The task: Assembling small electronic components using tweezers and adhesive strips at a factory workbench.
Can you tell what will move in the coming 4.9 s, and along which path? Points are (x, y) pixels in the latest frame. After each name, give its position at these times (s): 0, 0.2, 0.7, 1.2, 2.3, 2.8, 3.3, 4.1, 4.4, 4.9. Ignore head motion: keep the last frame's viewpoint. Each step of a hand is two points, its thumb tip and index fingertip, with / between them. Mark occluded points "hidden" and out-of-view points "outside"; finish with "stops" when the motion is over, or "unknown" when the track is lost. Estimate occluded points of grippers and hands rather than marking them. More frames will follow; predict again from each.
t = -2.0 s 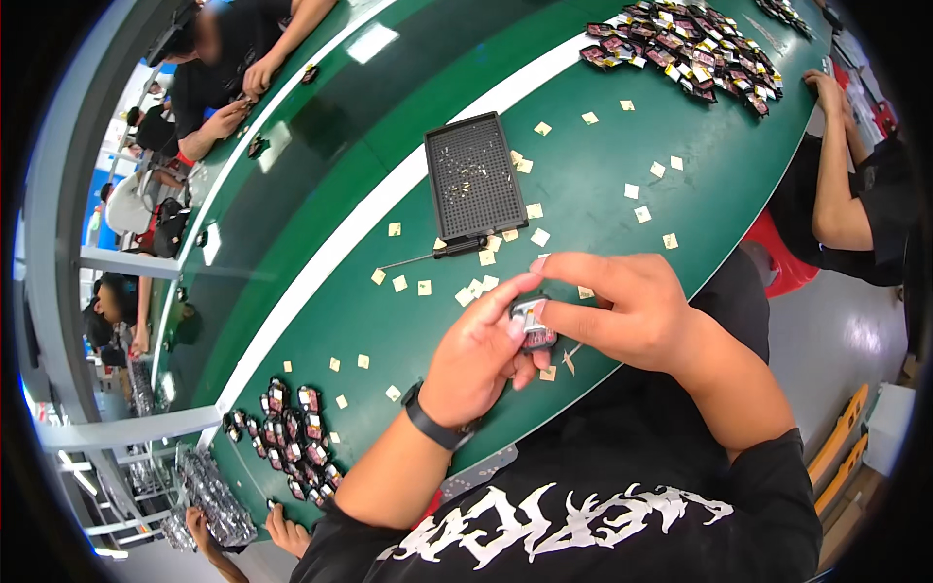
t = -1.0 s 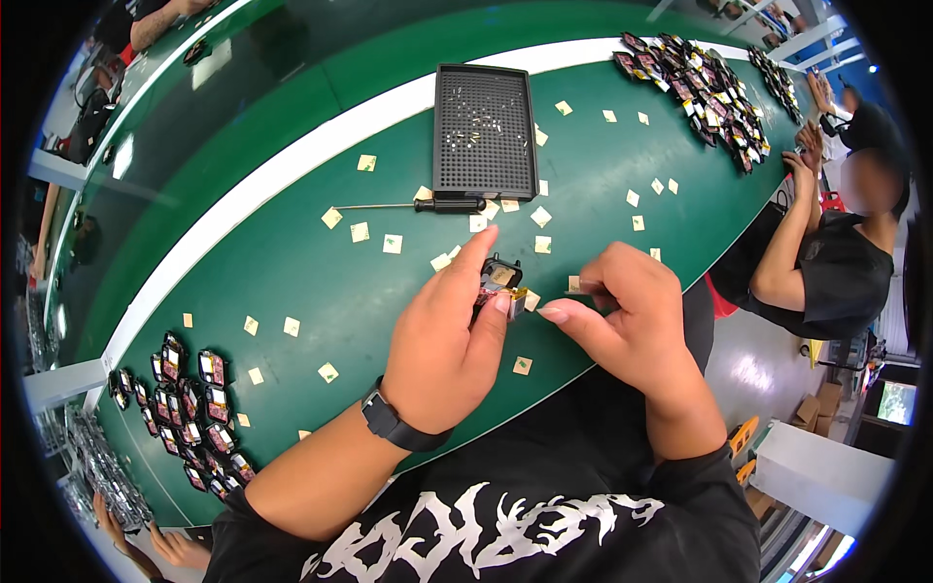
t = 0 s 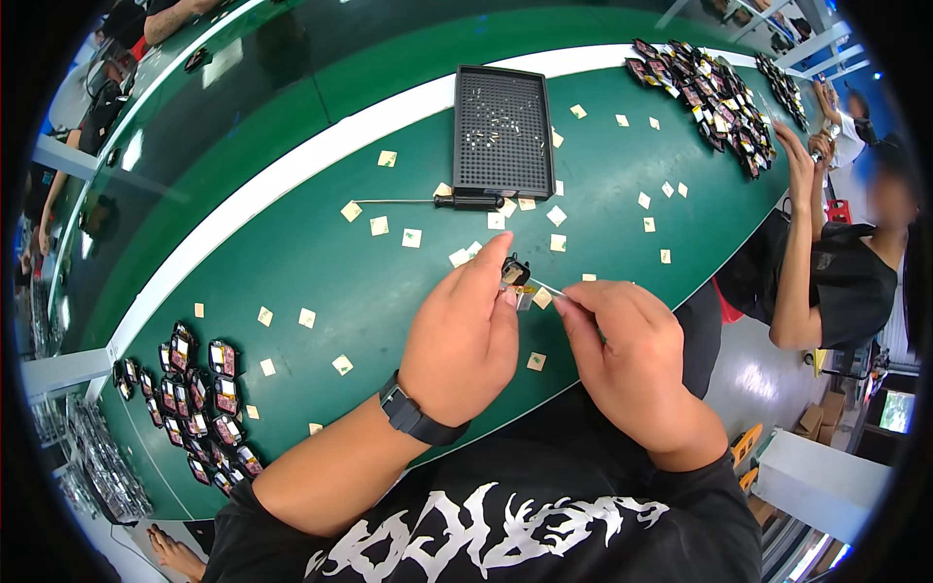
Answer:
black smartwatch case with red circuit board: (513, 277) (519, 278) (508, 272) (513, 275) (526, 285) (503, 288) (506, 292) (526, 295) stops
metal tweezers: (550, 289) (537, 287) (550, 278) (582, 303) hidden (557, 268) hidden hidden (610, 297) (634, 294)
small yellow adhesive backing square: hidden hidden hidden hidden hidden hidden (536, 270) (640, 287) (592, 301) (579, 258)
left hand: (504, 299)/(504, 237) (512, 301)/(512, 238) (504, 289)/(508, 241) (506, 289)/(514, 238) (516, 307)/(534, 253) (518, 309)/(516, 273) (521, 311)/(515, 290) (508, 323)/(535, 268) stops
right hand: (567, 311)/(572, 300) (557, 307)/(562, 297) (546, 308)/(556, 285) (544, 308)/(545, 285) (536, 290)/(553, 283) (525, 289)/(526, 295) (525, 304)/(537, 314) (598, 282)/(610, 285) (577, 315)/(599, 295) (585, 316)/(620, 295)

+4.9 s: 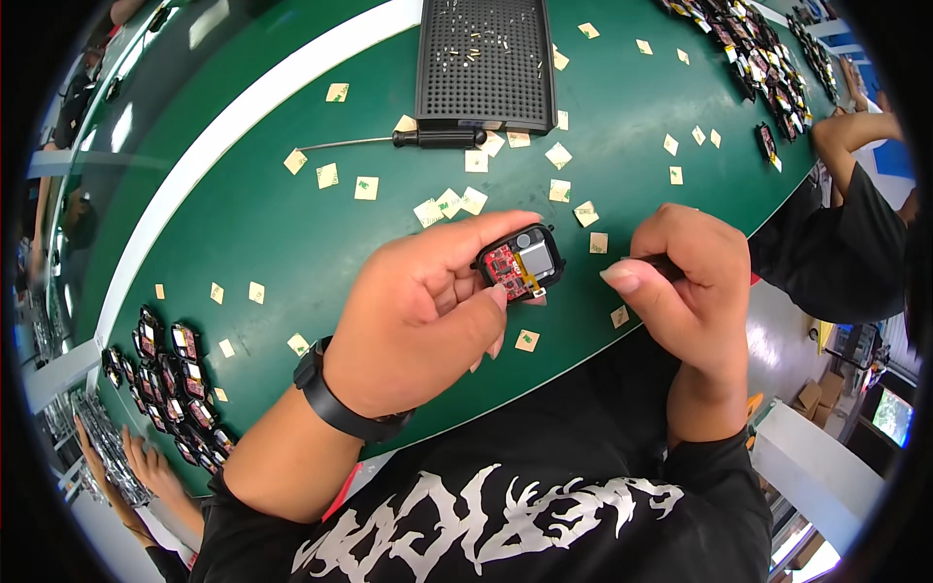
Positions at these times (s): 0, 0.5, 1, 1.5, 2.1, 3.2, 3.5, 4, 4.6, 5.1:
metal tweezers: (656, 267) (580, 297) (552, 312) (536, 316) (531, 314) (533, 315) (533, 314) (544, 317) (531, 313) (529, 318)
right hand: (592, 291)/(638, 266) (580, 337)/(594, 281) (594, 328)/(588, 289) (586, 334)/(575, 294) (581, 332)/(566, 295) (582, 336)/(572, 299) (581, 340)/(569, 299) (591, 344)/(586, 300) (579, 342)/(567, 299) (576, 343)/(570, 314)

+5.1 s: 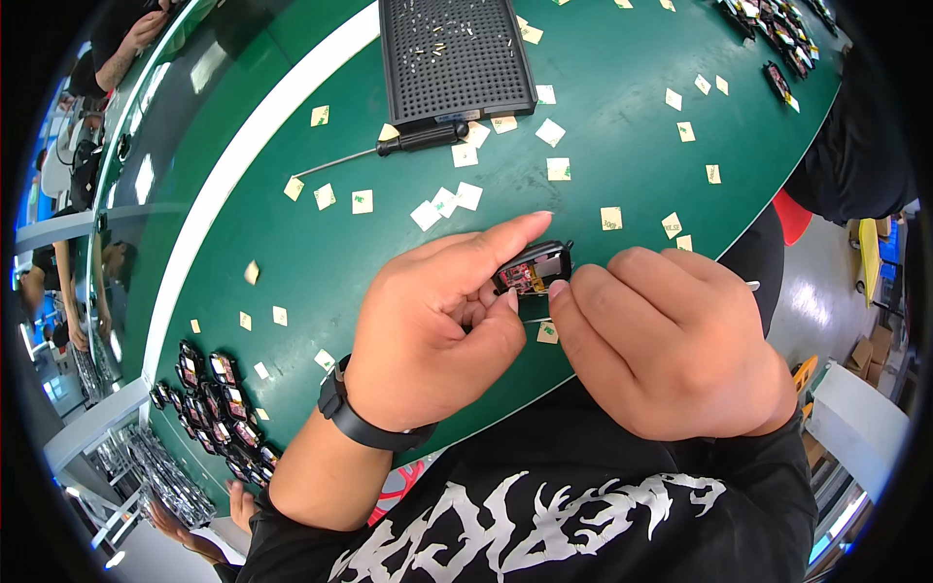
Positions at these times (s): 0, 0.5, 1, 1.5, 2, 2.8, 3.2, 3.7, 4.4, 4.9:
black smartwatch case with red circuit board: (532, 270) (531, 264) (536, 266) (525, 261) (503, 273) (192, 410) hidden hidden hidden hidden
metal tweezers: (545, 309) (549, 302) (549, 301) (547, 298) (765, 97) hidden hidden hidden (606, 229) hidden
black smartwatch case with red circuit board: (778, 82) (778, 82) (778, 82) (778, 82) (778, 82) (763, 88) (770, 122) (626, 218) (500, 214) (486, 206)
left hand: (491, 298)/(535, 223) (491, 296)/(530, 220) (493, 298)/(537, 224) (494, 296)/(530, 224) (509, 287)/(518, 245) (193, 406)/(187, 405) (179, 367)/(157, 362) (456, 253)/(471, 262) (494, 234)/(494, 172) (483, 228)/(487, 171)
right hand: (599, 330)/(586, 300) (609, 328)/(589, 290) (611, 324)/(596, 290) (606, 314)/(605, 299) (765, 113)/(774, 96) (759, 88)/(764, 74) (768, 131)/(777, 105) (627, 256)/(659, 213) (581, 262)/(597, 203) unknown

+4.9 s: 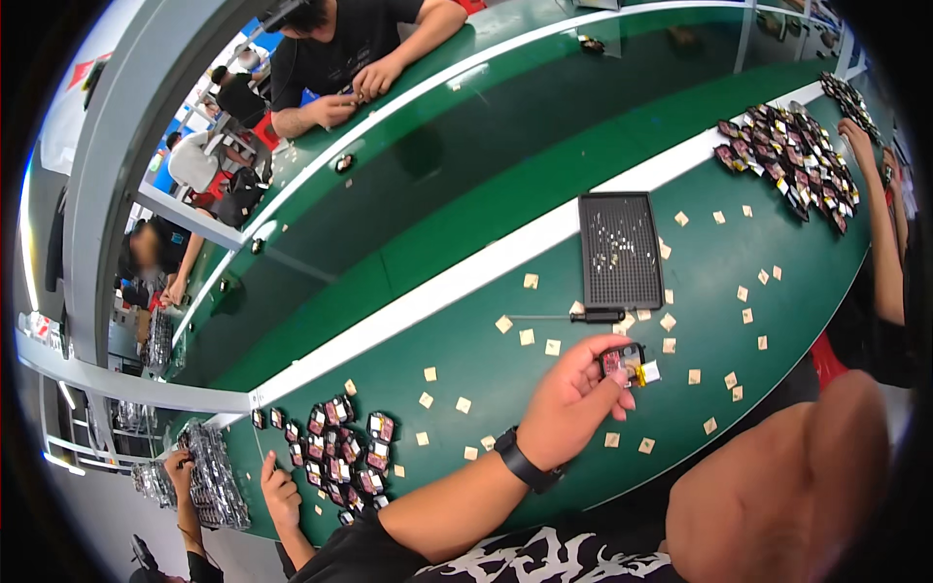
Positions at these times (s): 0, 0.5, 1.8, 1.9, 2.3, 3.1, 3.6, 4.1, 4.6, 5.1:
metal tweezers: hidden hidden (639, 383) (638, 384) (632, 387) hidden hidden hidden (655, 372) (652, 360)
black smartwatch case with red circuit board: (621, 364) (617, 356) (613, 350) (611, 349) (618, 350) (607, 353) (602, 356) (596, 361) (600, 361) (615, 365)
left hand: (621, 378)/(627, 342) (618, 372)/(614, 338) (609, 362)/(613, 345) (608, 361)/(612, 343) (611, 365)/(620, 333) (606, 366)/(614, 341) (600, 363)/(612, 346) (603, 366)/(608, 350) (604, 371)/(611, 350) (616, 380)/(629, 352)

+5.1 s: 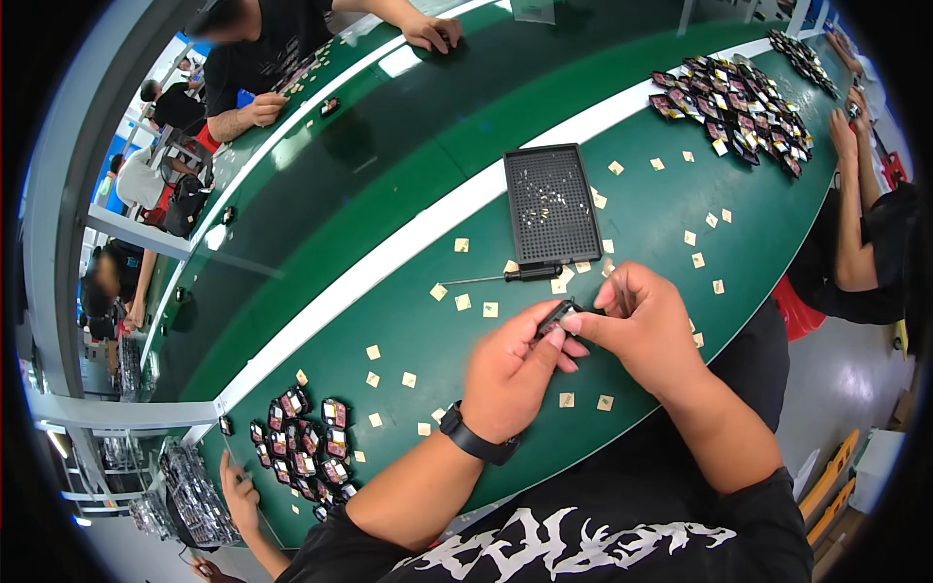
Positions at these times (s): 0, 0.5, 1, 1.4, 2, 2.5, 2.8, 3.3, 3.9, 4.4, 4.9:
metal tweezers: (595, 309) hidden hidden hidden hidden hidden hidden (618, 315) (594, 334) (590, 342) (600, 320)
black smartwatch case with red circuit board: (557, 319) (559, 329) (584, 327) (557, 309) (297, 436) hidden hidden hidden hidden hidden hidden
black smartwatch case with red circuit board: hidden hidden hidden hidden (709, 133) (719, 154) (653, 272) (547, 342) stops
left hand: (558, 334)/(570, 304) (575, 342)/(575, 312) (593, 327)/(592, 321) (563, 320)/(562, 293) (302, 440)/(290, 428) (563, 374)/(559, 336) (550, 343)/(568, 301) (548, 346)/(548, 302) (547, 349)/(535, 303) (546, 352)/(545, 312) (544, 346)/(541, 302)
right hand: (574, 317)/(588, 313) (582, 326)/(587, 316) (736, 194)/(737, 165) (713, 145)/(704, 126) (717, 147)/(711, 130) (721, 167)/(721, 149) (674, 315)/(675, 295) (600, 334)/(613, 321) (589, 349)/(595, 334) (573, 353)/(585, 345) (574, 343)/(574, 337)

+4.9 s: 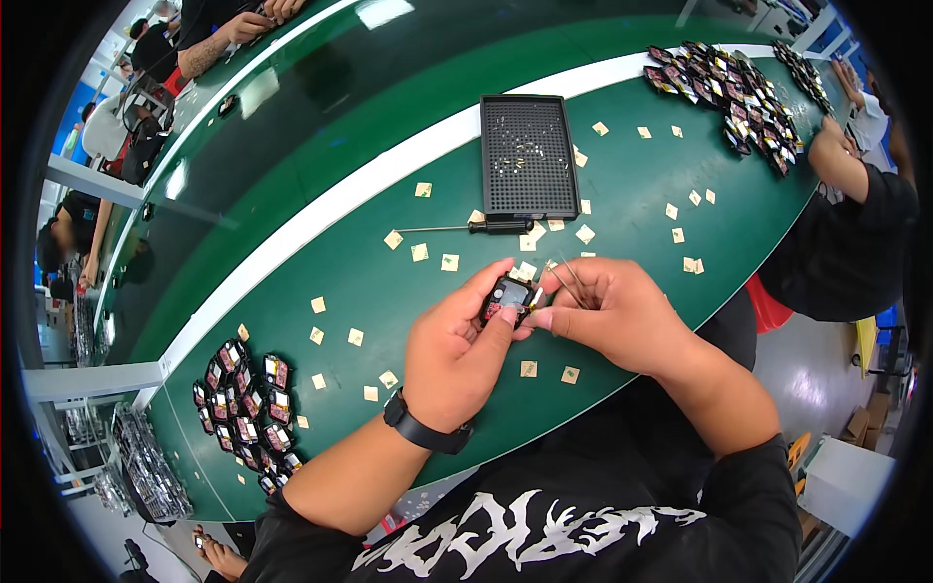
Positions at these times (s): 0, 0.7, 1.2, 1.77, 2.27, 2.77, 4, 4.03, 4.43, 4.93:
metal tweezers: (574, 286) (550, 293) hidden hidden (550, 338) (545, 324) hidden hidden hidden (539, 397)
black smartwatch case with red circuit board: (509, 300) (510, 301) (520, 309) (499, 305) (496, 299) (498, 299) (230, 375) (229, 365) hidden hidden
black smartwatch case with red circuit board: hidden hidden hidden hidden hidden hidden (727, 159) (729, 160) (671, 214) (508, 334)
left hand: (510, 309)/(509, 260) (508, 322)/(513, 259) (519, 330)/(525, 267) (505, 312)/(503, 265) (504, 313)/(494, 258) (506, 321)/(502, 257) (245, 374)/(234, 356) (232, 382)/(223, 364) (213, 376)/(191, 354) (495, 330)/(503, 297)
right hand: (544, 309)/(543, 302) (531, 312)/(528, 306) (533, 304)/(561, 298) (711, 149)/(718, 155) (562, 333)/(541, 293) (563, 328)/(523, 298) (738, 177)/(741, 159) (738, 181)/(741, 163) (690, 247)/(694, 227) (555, 358)/(541, 351)

